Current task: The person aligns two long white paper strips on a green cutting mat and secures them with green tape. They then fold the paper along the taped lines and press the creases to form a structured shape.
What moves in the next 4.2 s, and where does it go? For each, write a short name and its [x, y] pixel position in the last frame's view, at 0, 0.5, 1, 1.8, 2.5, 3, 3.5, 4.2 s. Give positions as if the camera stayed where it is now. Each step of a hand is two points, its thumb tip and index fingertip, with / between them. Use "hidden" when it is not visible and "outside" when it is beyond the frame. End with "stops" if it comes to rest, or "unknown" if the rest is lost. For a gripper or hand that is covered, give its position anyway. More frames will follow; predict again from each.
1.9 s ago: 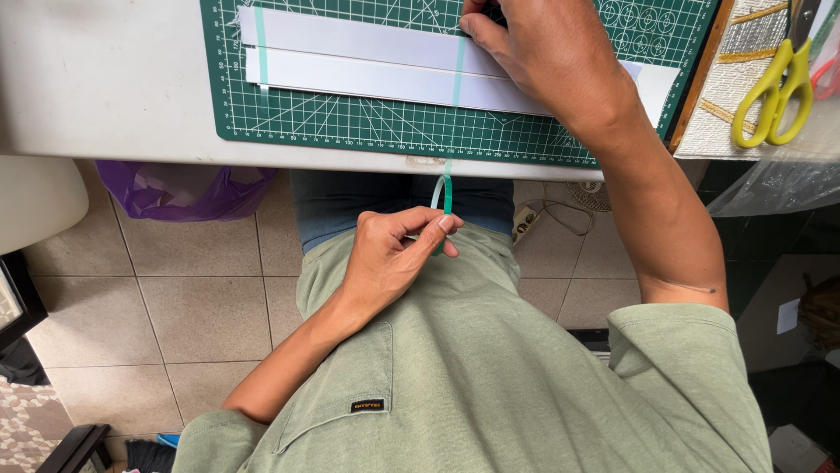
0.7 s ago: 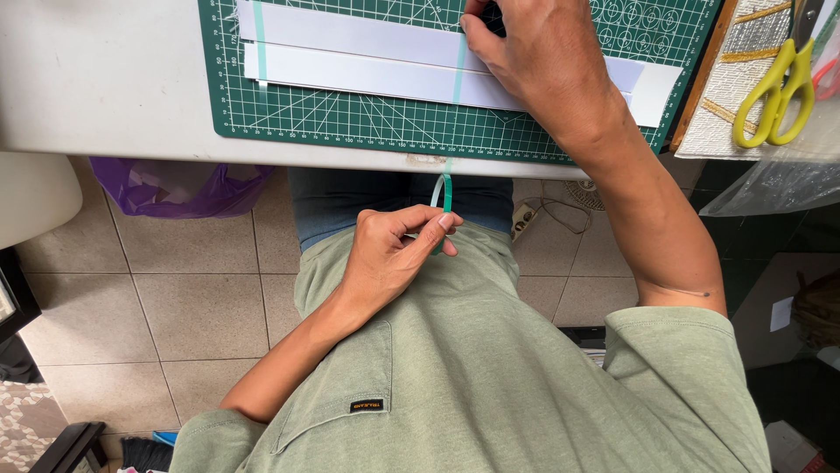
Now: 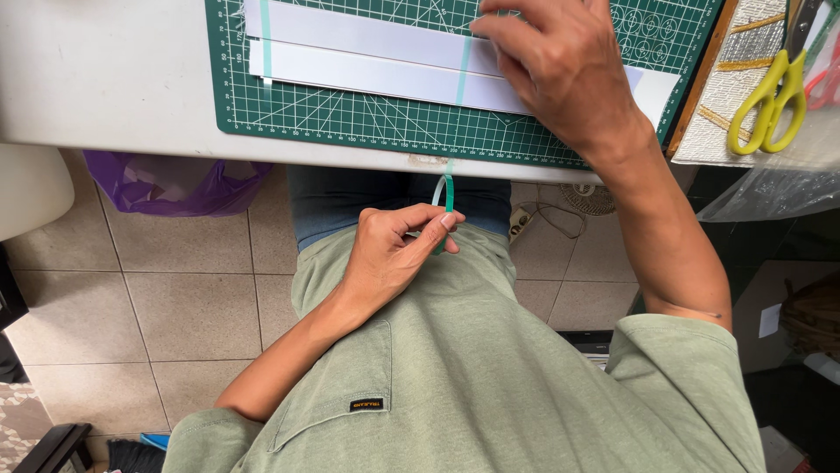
small green-handled scissors: hidden [558, 8] [558, 8] [558, 8] [558, 8] [558, 8] [542, 9] [532, 162]
right hand: [505, 44]/[492, 37] [488, 87]/[477, 75] [487, 89]/[473, 77] [489, 117]/[465, 95] [488, 133]/[462, 103] [562, 65]/[531, 37] [553, 23]/[578, 0] [525, 176]/[514, 176]

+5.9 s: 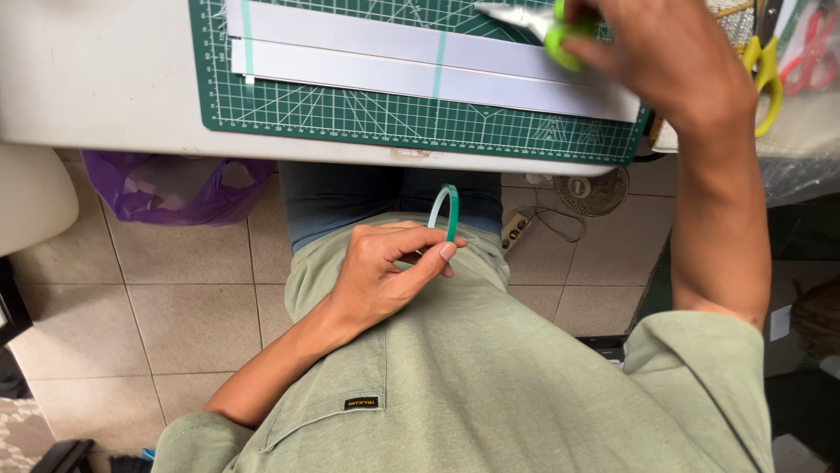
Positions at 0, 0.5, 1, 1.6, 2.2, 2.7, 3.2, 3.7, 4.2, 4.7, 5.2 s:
green tape roll: [444, 223] [486, 219] [484, 201] [484, 208] [512, 225] [561, 214] stops
left hand: [451, 247]/[461, 238] [492, 270]/[504, 246] [463, 225]/[497, 209] [461, 223]/[494, 210] [507, 266]/[523, 249] [566, 239]/[571, 239] [570, 226]/[572, 235] [573, 224]/[574, 230] [571, 220]/[572, 229] stops
right hand: [557, 44]/[580, 24] [543, 108]/[524, 100] [527, 219]/[519, 187] [529, 216]/[528, 195] [560, 203]/[558, 195] [632, 72]/[631, 73] [619, 47]/[623, 36] [615, 50]/[619, 48] [611, 49]/[617, 48] stops

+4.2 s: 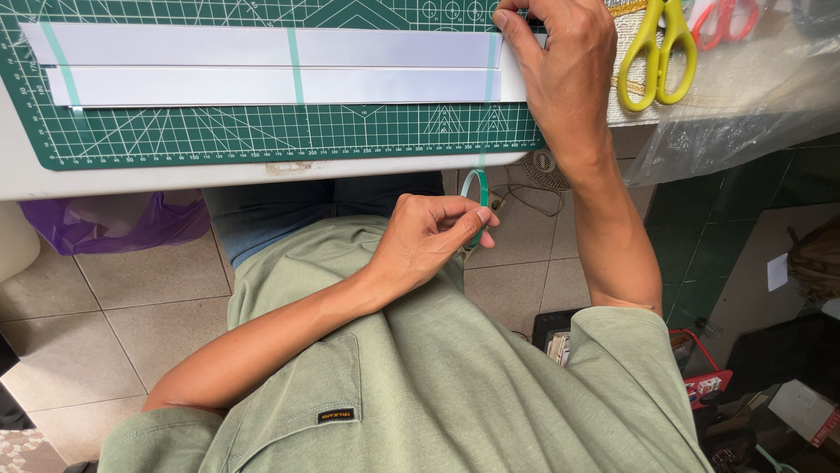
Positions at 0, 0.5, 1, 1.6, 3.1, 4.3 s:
right hand: [501, 16]/[506, 13] [501, 17]/[507, 18] [500, 20]/[509, 18] [499, 20]/[509, 21] [535, 65]/[511, 44] [526, 108]/[499, 94]

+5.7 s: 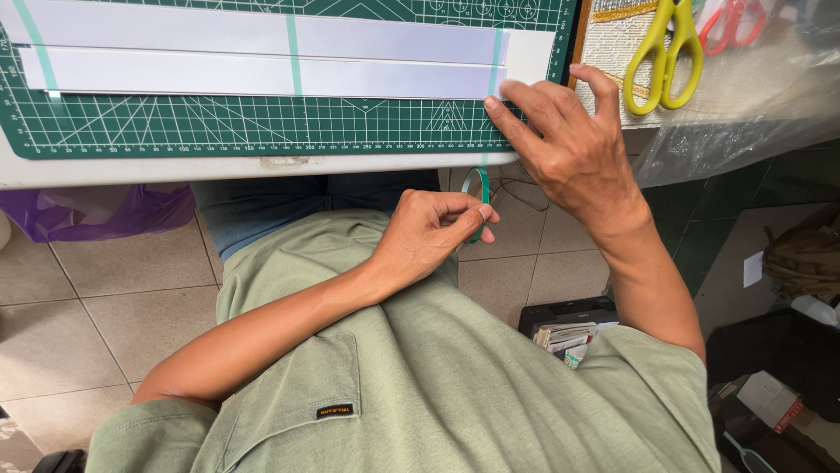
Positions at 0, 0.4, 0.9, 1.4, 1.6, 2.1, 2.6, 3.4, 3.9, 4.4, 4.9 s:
green tape roll: [475, 204] [476, 205] [480, 206] [479, 208] [480, 208] [481, 205] [484, 205] [486, 222] [61, 112] outside outside
small green-handled scissors: hidden hidden outside [532, 47] [564, 82] [567, 127] [551, 125] [560, 124] outside outside outside
left hand: [488, 211]/[495, 218] [486, 209]/[495, 215] [492, 204]/[500, 214] [488, 207]/[499, 214] [491, 209]/[501, 215] [491, 207]/[504, 215] [493, 207]/[506, 214] [497, 241]/[504, 247] [197, 161]/[194, 135] outside [83, 100]/[31, 62]
right hand: [514, 124]/[495, 106] [515, 124]/[496, 105] outside unknown

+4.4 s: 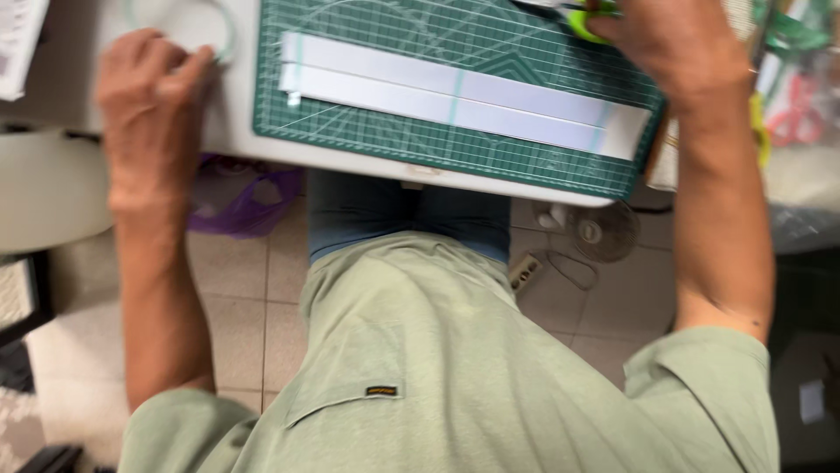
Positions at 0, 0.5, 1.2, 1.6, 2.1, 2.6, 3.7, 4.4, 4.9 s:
taped white paper strips: [457, 97] [457, 97] [452, 103] [455, 101] [460, 97] [461, 99] [456, 15] [446, 78] [425, 84]
green tape roll: [180, 20] [198, 31] stops
small green-handled scissors: [577, 13] [556, 19] [556, 19] [556, 19] [556, 19] [556, 19] [556, 19] [556, 19] hidden
left hand: [186, 82]/[196, 68] [299, 112]/[284, 83] [462, 194]/[436, 121] [457, 171]/[438, 112] [389, 67]/[404, 26] [401, 90]/[409, 55] outside [336, 104]/[333, 75] [506, 187]/[504, 129]
right hand: [590, 25]/[604, 3] [648, 56]/[652, 53] [618, 126]/[639, 110] [606, 126]/[621, 106] [612, 133]/[618, 127] [632, 132]/[638, 122] [621, 73]/[618, 75] [597, 153]/[594, 142] [599, 162]/[602, 145]

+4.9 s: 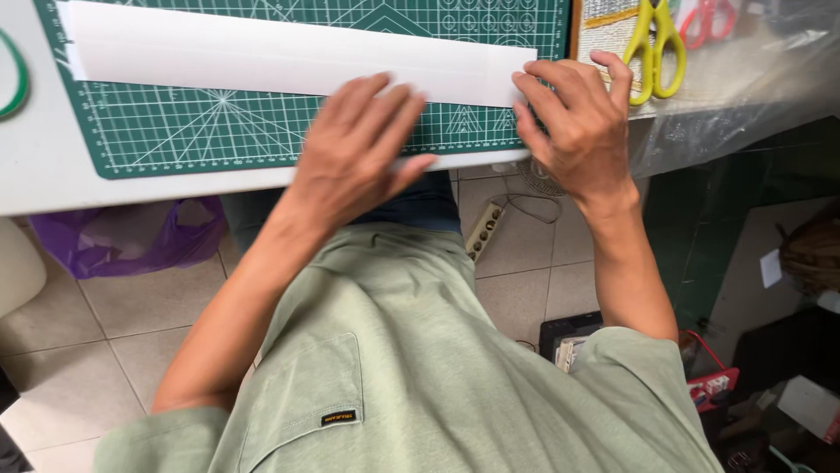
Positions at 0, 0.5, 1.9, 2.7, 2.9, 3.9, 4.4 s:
left hand: [432, 157]/[412, 93] [498, 164]/[462, 72] [509, 162]/[469, 73] [503, 162]/[466, 72] [495, 157]/[471, 71] [475, 137]/[476, 67] [490, 175]/[472, 84]
right hand: [526, 103]/[524, 84] [504, 101]/[501, 86] [516, 51]/[502, 30] [509, 114]/[481, 70] [541, 99]/[513, 59] [494, 113]/[503, 108] [494, 98]/[504, 92]

